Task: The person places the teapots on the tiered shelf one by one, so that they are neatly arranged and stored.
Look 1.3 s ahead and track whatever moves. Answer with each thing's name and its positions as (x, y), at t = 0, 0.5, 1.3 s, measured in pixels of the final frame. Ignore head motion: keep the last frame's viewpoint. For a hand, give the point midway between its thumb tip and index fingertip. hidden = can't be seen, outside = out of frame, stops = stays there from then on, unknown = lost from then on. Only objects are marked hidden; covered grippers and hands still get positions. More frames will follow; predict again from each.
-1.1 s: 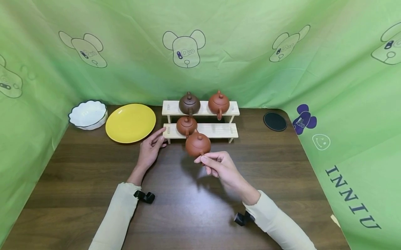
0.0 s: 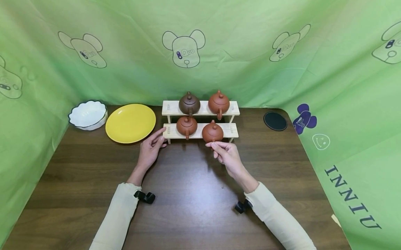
right hand: (211, 145) (211, 141) (211, 136)

